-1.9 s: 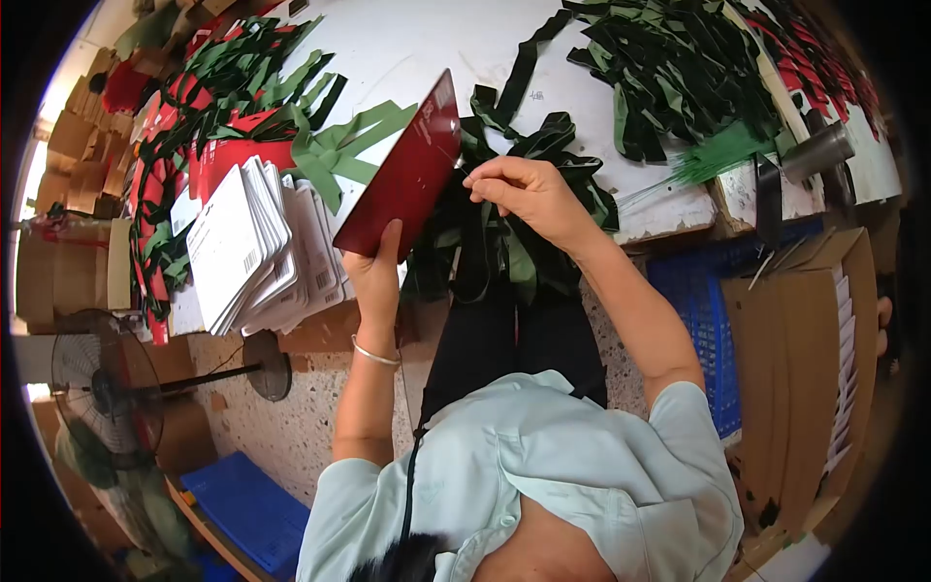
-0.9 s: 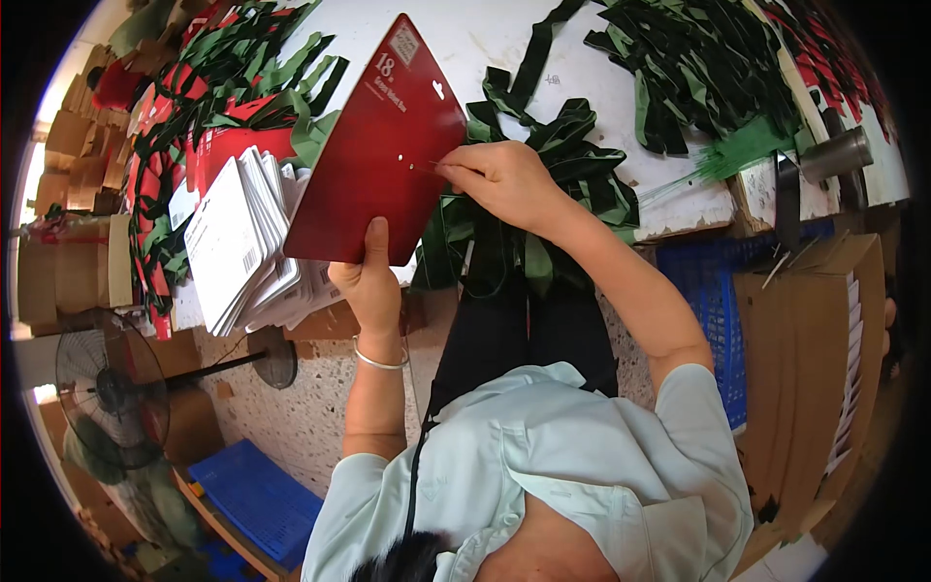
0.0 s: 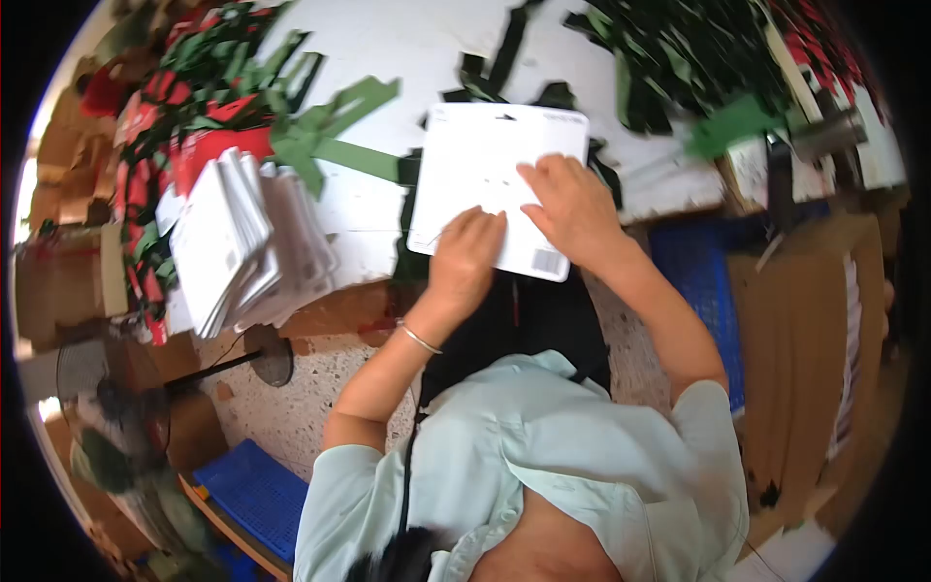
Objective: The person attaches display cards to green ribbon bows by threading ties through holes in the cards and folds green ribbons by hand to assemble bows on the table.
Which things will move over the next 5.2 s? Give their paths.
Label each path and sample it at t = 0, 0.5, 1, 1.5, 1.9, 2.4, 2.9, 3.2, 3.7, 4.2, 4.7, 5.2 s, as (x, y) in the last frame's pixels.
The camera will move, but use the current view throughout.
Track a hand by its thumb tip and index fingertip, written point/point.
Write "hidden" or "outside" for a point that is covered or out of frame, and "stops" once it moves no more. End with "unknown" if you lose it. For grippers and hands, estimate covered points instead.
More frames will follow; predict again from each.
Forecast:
red and white display card: (498, 186) (483, 187) (489, 182) (485, 177) (488, 181) (494, 187) (519, 176) (509, 182) (510, 184) (506, 186) stops
left hand: (485, 245)/(499, 213) (483, 252)/(494, 217) (482, 211)/(464, 178) (483, 183)/(481, 178) (476, 183)/(474, 179) (496, 196)/(493, 198) (494, 198)/(495, 200) (493, 202)/(491, 201) (484, 202)/(484, 188) (479, 193)/(470, 182) stops
right hand: (534, 205)/(527, 169) (472, 178)/(476, 174) (499, 187)/(504, 181) (483, 171)/(491, 175) (485, 176)/(485, 174) (524, 216)/(523, 208) (523, 233)/(527, 228) (489, 182)/(494, 178) (500, 209)/(499, 202) (475, 194)/(488, 187) (473, 182)/(478, 169) (489, 185)/(485, 173)

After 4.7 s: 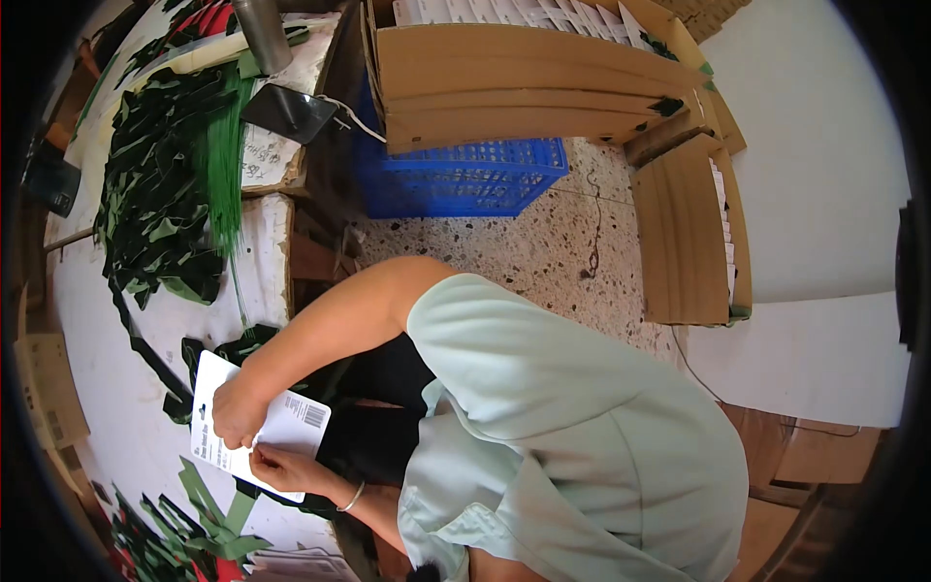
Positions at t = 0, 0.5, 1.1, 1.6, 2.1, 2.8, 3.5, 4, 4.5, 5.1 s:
red and white display card: (256, 425) (258, 426) (251, 430) (247, 450) (196, 546) (135, 507) (163, 515) (193, 513) (189, 527) (264, 474)
green velvet bow: hidden hidden hidden hidden (187, 538) (136, 509) (163, 515) (174, 533) (172, 532) (239, 480)
left hand: (258, 448)/(254, 447) (258, 451)/(254, 449) (264, 452)/(261, 451) (310, 461)/(273, 461) (221, 551)/(210, 544) (184, 519)/(173, 503) (227, 566)/(221, 567) (234, 573)/(220, 566) (228, 569)/(214, 566) (285, 525)/(273, 522)
right hand: (249, 450)/(242, 439) (251, 440)/(244, 437) (251, 445)/(249, 429) (229, 452)/(231, 434) (238, 418)/(234, 415) (133, 495)/(131, 491) (131, 494)/(127, 483) (157, 478)/(115, 447) (194, 513)/(170, 507) (323, 470)/(331, 475)

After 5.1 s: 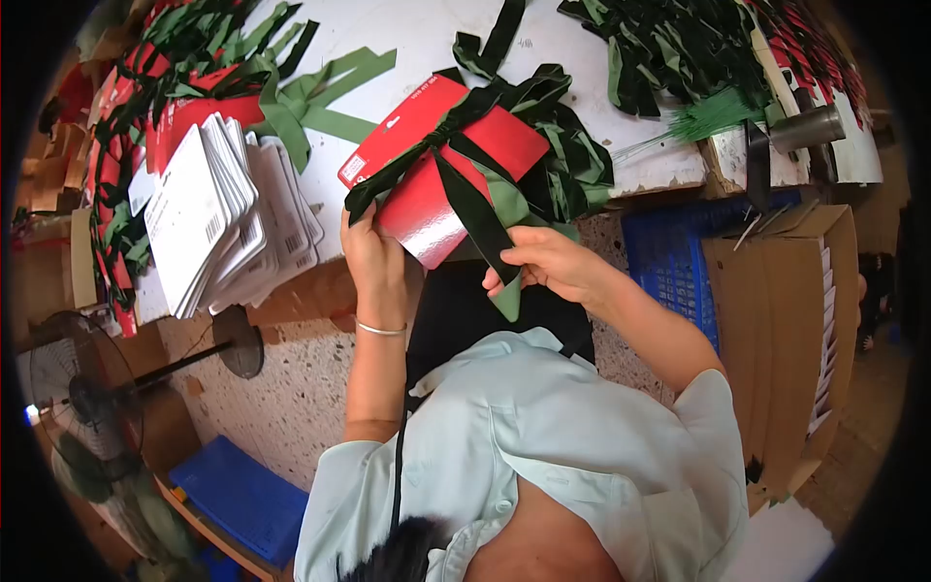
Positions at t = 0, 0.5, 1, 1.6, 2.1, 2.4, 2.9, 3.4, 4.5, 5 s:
red and white display card: (441, 169) (418, 150) (412, 151) (430, 169) (375, 44) outside (199, 108) (195, 119) (181, 136) (182, 144)
green velvet bow: (439, 140) (398, 119) (396, 124) (427, 141) (374, 10) outside (203, 98) (202, 110) (188, 125) (186, 132)
left hand: (368, 196)/(367, 179) (337, 196)/(331, 176) (334, 201)/(328, 181) (337, 230)/(336, 207) (325, 174)/(334, 154) (356, 165)/(366, 154) (356, 165)/(370, 153) (362, 165)/(375, 153) (161, 343)/(164, 341) (164, 178)/(159, 183)
right hand: (503, 256)/(492, 263) (546, 236)/(557, 201) (525, 256)/(518, 239) (519, 125)/(511, 119) outside outside (249, 95)/(263, 78) (241, 133)/(225, 117) (220, 139)/(210, 115) (223, 149)/(209, 127)

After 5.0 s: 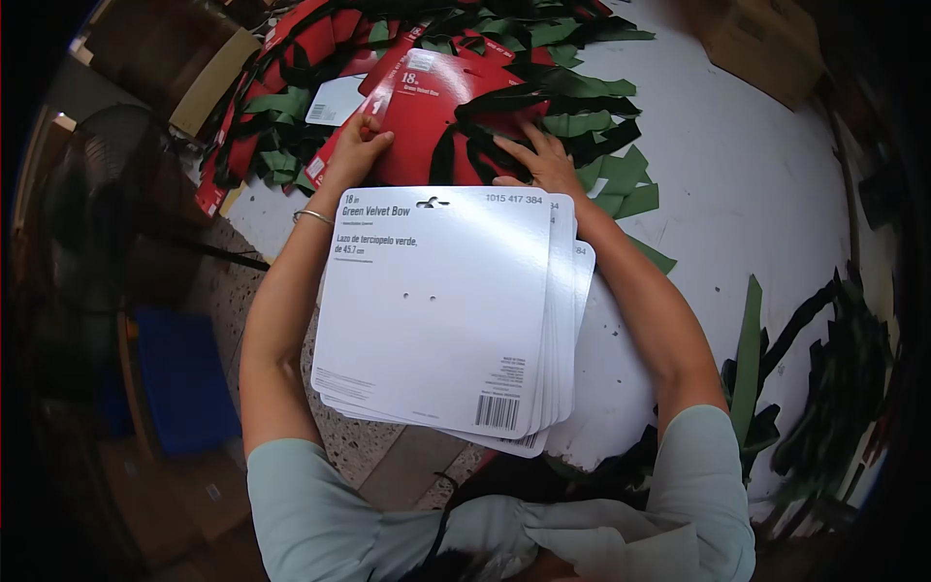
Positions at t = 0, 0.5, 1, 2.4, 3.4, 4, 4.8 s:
red and white display card: (448, 124) (384, 143) (381, 143) (361, 143) (353, 155) (327, 144) (331, 168)
green velvet bow: (465, 116) (387, 140) (390, 136) (360, 140) (359, 146) (335, 140) (337, 171)
stack of white-backed display cards: (439, 306) (439, 306) (439, 306) (439, 306) (472, 336) stops
light green ribbon bow: (617, 186) (617, 186) (596, 215) hidden (488, 169) stops
left hand: (391, 136)/(379, 131) (334, 178)/(319, 168) (295, 197)/(288, 192) (339, 193)/(316, 163) (442, 208)/(436, 160) (382, 200)/(389, 167) (342, 140)/(303, 127)
right hand: (495, 189)/(496, 142) (477, 202)/(452, 169) (548, 186)/(532, 175) (515, 139)/(497, 140) (572, 354)/(593, 275) (573, 353)/(596, 277) (575, 351)/(585, 277)

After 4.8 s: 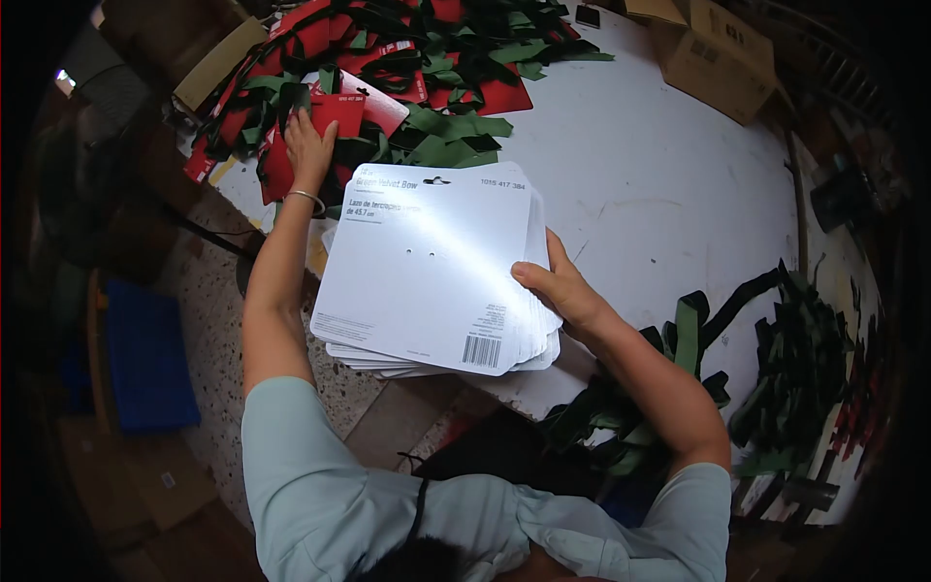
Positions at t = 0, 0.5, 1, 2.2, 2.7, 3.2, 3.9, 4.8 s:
green velvet bow: (640, 386) (640, 386) (640, 386) (647, 383) (640, 396) (625, 382) (631, 383) (617, 385)
thin green twist tie: hidden hidden hidden hidden hidden hidden (725, 471) (647, 411)
left hand: (332, 121)/(301, 106) (342, 122)/(320, 108) (287, 179)/(295, 173) (612, 395)/(624, 391) (577, 413)/(587, 402) (459, 442)/(470, 429) (636, 418)/(641, 413) (602, 398)/(610, 378)
right hand: (511, 267)/(525, 230) (512, 265)/(525, 231) (604, 288)/(595, 265) (677, 418)/(689, 402) (671, 441)/(681, 427) (648, 424)/(654, 416) (704, 482)/(712, 475) (649, 426)/(654, 418)

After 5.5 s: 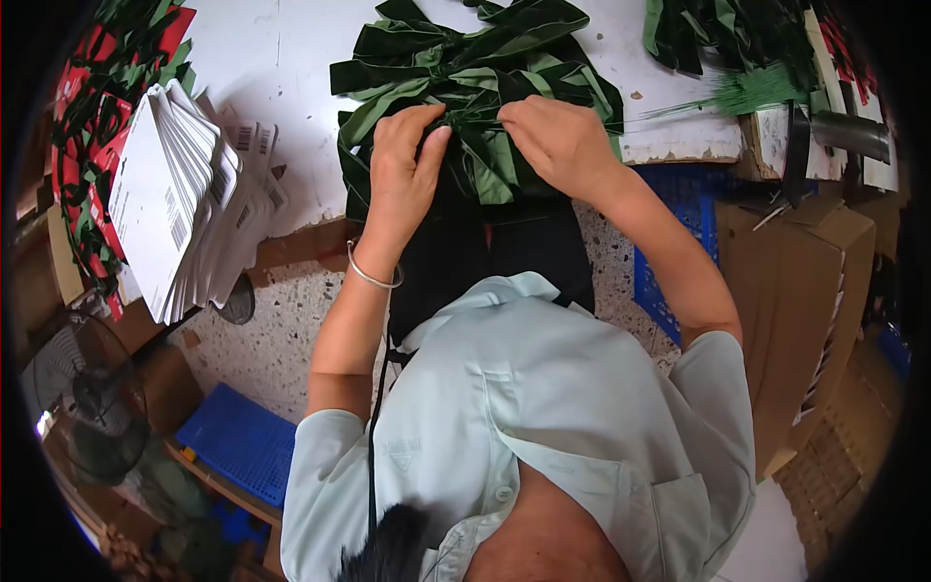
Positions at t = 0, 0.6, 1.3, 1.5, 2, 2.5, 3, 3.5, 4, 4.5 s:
green velvet bow: (468, 113) (468, 119) (464, 119) (469, 121) (466, 122) (470, 121) (465, 117) (460, 117) (450, 117) (453, 102)
thin green twist tie: (477, 116) (473, 118) (466, 119) (473, 123) (469, 117) (475, 121) (471, 117) (461, 116) (453, 117) (458, 100)
left hand: (446, 133)/(441, 110) (452, 142)/(447, 119) (451, 145)/(450, 123) (453, 146)/(449, 123) (450, 143)/(445, 124) (453, 147)/(450, 123) (444, 140)/(440, 115) (448, 137)/(445, 119) (422, 124)/(419, 118) (398, 110)/(403, 89)
right hand: (514, 126)/(511, 120) (499, 120)/(497, 114) (485, 126)/(489, 120) (493, 131)/(500, 126) (483, 121)/(492, 115) (509, 140)/(508, 127) (494, 129)/(502, 124) (474, 123)/(480, 117) (479, 118)/(485, 112) (498, 105)/(501, 101)

